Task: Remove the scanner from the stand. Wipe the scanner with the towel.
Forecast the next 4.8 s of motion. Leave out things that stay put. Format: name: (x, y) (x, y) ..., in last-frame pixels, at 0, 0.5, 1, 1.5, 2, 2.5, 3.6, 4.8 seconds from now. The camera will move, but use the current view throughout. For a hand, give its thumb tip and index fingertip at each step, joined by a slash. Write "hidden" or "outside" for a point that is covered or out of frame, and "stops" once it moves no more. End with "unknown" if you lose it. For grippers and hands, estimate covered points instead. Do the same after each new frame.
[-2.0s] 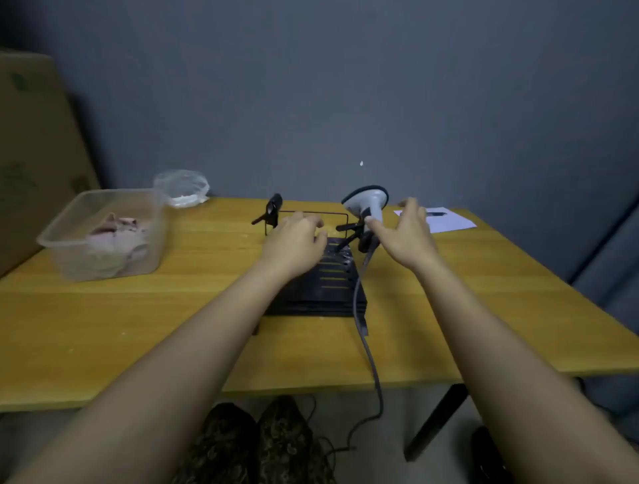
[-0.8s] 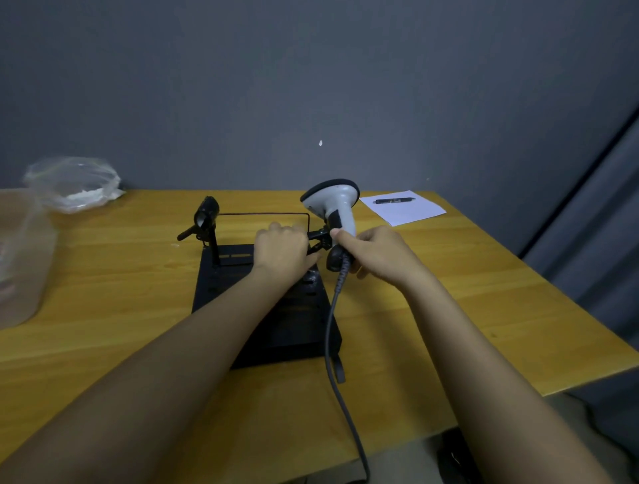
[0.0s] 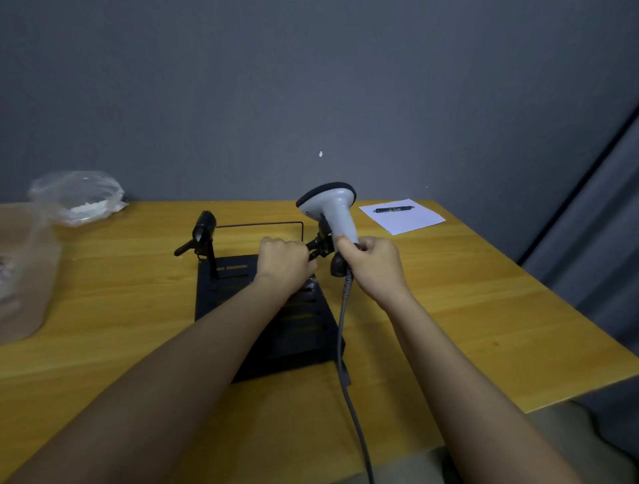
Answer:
grey corded barcode scanner: (337, 217) (337, 195) (300, 217) (261, 249) (229, 237) (28, 203) (4, 170) (192, 313)
pink towel: (5, 284) (5, 284) (5, 284) (5, 284) (5, 284) (5, 284) outside (202, 348)
black metal stand with clamps: (272, 309) (263, 304) (254, 308) stops
left hand: (313, 253)/(293, 258) (306, 250)/(273, 224) (260, 231)/(263, 203) (242, 285)/(234, 234) (198, 273)/(201, 225) outside outside (201, 332)/(224, 307)
right hand: (335, 237)/(345, 263) (349, 217)/(340, 244) (320, 249)/(314, 283) (273, 295)/(257, 309) (255, 276)/(251, 313) (48, 234)/(104, 281) (3, 195)/(64, 233) (227, 351)/(273, 365)

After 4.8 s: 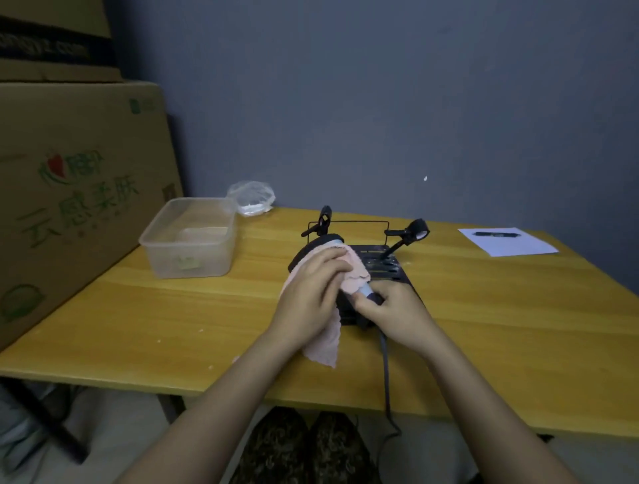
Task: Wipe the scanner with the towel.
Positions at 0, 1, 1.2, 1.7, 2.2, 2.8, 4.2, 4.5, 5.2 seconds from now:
grey corded barcode scanner: (334, 261) (340, 263) (348, 260) (329, 260) (281, 283) (246, 286) (326, 261) (318, 260) (318, 256)
pink towel: (329, 294) (294, 308) (324, 337) (314, 344) (314, 344) (316, 323) (354, 322) (354, 343) (374, 310)
left hand: (339, 274)/(352, 263) (328, 305)/(347, 279) (319, 298)/(340, 304) (339, 259)/(338, 281) (291, 289)/(295, 296) (249, 300)/(264, 299) (327, 271)/(336, 276) (322, 268)/(331, 273) (322, 262)/(331, 268)
right hand: (351, 292)/(381, 308) (352, 274)/(355, 306) (361, 278)/(383, 304) (338, 294)/(364, 303) (344, 289)/(349, 300) (314, 306)/(325, 304) (356, 300)/(339, 284) (356, 315)/(336, 300) (388, 300)/(371, 282)

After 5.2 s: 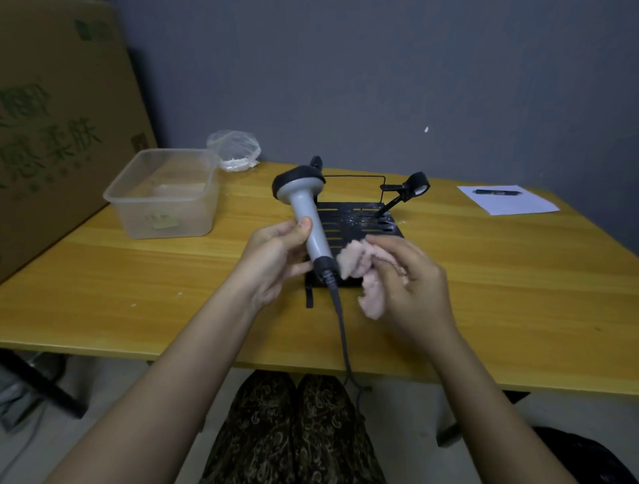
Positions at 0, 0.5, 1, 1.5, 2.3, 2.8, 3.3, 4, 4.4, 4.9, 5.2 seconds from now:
grey corded barcode scanner: (307, 212) (319, 217) (321, 223) (311, 213) (315, 200) (304, 211) (302, 204) (319, 212) (311, 210) (304, 202) (308, 201)
pink towel: (367, 271) (369, 314) (350, 264) (352, 302) (363, 310) (383, 272) (332, 263) (339, 274) (324, 282) (338, 295) (341, 292)
left hand: (311, 218)/(321, 226) (321, 229)/(335, 233) (327, 236)/(343, 236) (310, 226)/(325, 230) (311, 220)/(331, 217) (311, 231)/(324, 231) (304, 224)/(306, 229) (320, 230)/(324, 225) (314, 224)/(317, 221) (308, 217)/(309, 218) (310, 216)/(313, 216)
right hand: (384, 260)/(365, 241) (370, 273)/(349, 262) (347, 229)/(335, 207) (350, 268)/(333, 250) (325, 279)/(334, 263) (378, 239)/(388, 219) (345, 260)/(324, 246) (334, 233)/(328, 231) (324, 259)/(324, 234) (323, 273)/(327, 259) (338, 251)/(332, 237)

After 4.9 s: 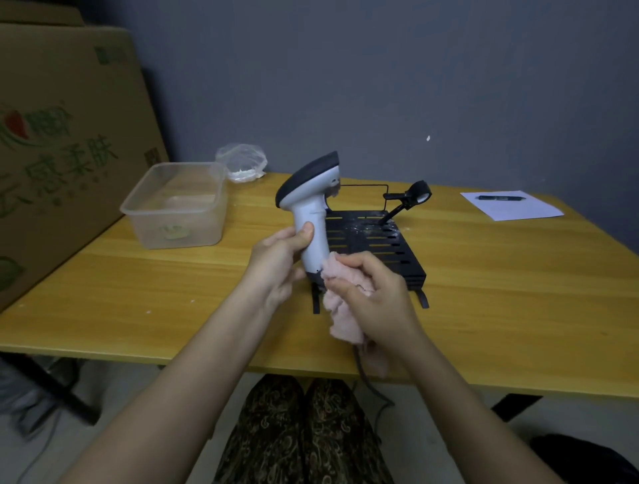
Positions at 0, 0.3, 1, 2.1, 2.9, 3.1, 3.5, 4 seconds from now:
grey corded barcode scanner: (310, 212) (313, 210) (325, 216) (334, 209) (323, 208) (319, 209) (318, 206) (312, 211)
pink towel: (343, 299) (346, 297) (338, 274) (353, 301) (346, 255) (362, 275) (339, 270) (361, 266)
left hand: (314, 226)/(315, 227) (316, 224)/(318, 224) (329, 233)/(332, 228) (320, 213)/(342, 229) (338, 235)/(346, 226) (331, 227)/(332, 220) (336, 221)/(332, 220) (328, 224)/(317, 226)
right hand: (328, 279)/(332, 266) (342, 258)/(336, 245) (341, 241)/(334, 243) (342, 259)/(338, 256) (345, 235)/(344, 204) (368, 261)/(351, 227) (331, 265)/(356, 222) (363, 241)/(354, 237)

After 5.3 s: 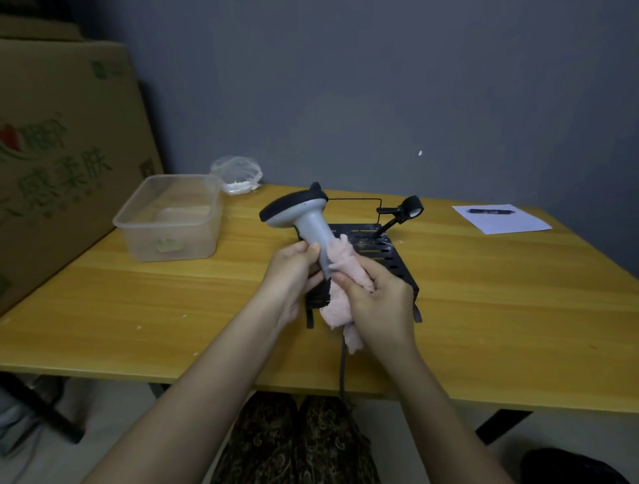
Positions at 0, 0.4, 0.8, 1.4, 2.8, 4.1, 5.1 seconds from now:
grey corded barcode scanner: (312, 228) (310, 233) (303, 239) (310, 239) (304, 232) (314, 232) (292, 222)
pink towel: (342, 282) (379, 272) (384, 264) (377, 263) (404, 260) (357, 215) (376, 272)
left hand: (319, 242)/(331, 244) (321, 239)/(330, 243) (304, 220)/(322, 244) (294, 231)/(323, 252) (281, 218)/(310, 242) (297, 218)/(319, 243) (273, 208)/(298, 236)
right hand: (339, 274)/(339, 254) (380, 253)/(377, 248) (386, 241)/(381, 234) (381, 235)/(372, 238) (379, 215)/(380, 211) (351, 187)/(353, 188) (361, 243)/(362, 245)

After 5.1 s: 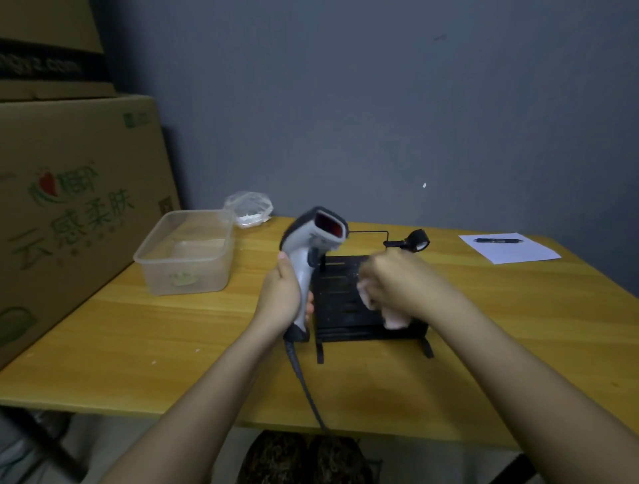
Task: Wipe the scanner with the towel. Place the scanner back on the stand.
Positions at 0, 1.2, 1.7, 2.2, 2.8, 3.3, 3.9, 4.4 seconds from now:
grey corded barcode scanner: (303, 259) (323, 244) (404, 249) (440, 245) (450, 204) (430, 210) (418, 232) (416, 230)
pink towel: (384, 307) (389, 300) (435, 299) (464, 347) (481, 273) (455, 289) (440, 296) (434, 306)
black metal stand with clamps: (354, 297) (354, 297) (354, 297) (354, 297) (368, 293) (364, 295) stops
left hand: (284, 247)/(308, 272) (303, 227)/(324, 253) (399, 270)/(397, 255) (456, 264)/(421, 240) (422, 254)/(397, 231) (400, 255)/(399, 242) (400, 253)/(399, 237) (405, 256)/(399, 260)
right hand: (369, 279)/(370, 280) (384, 279)/(382, 278) (419, 281)/(415, 281) (437, 287)/(447, 285) (454, 233)/(443, 247) (434, 238)/(433, 250) (419, 254)/(428, 270) (419, 255)/(432, 231)

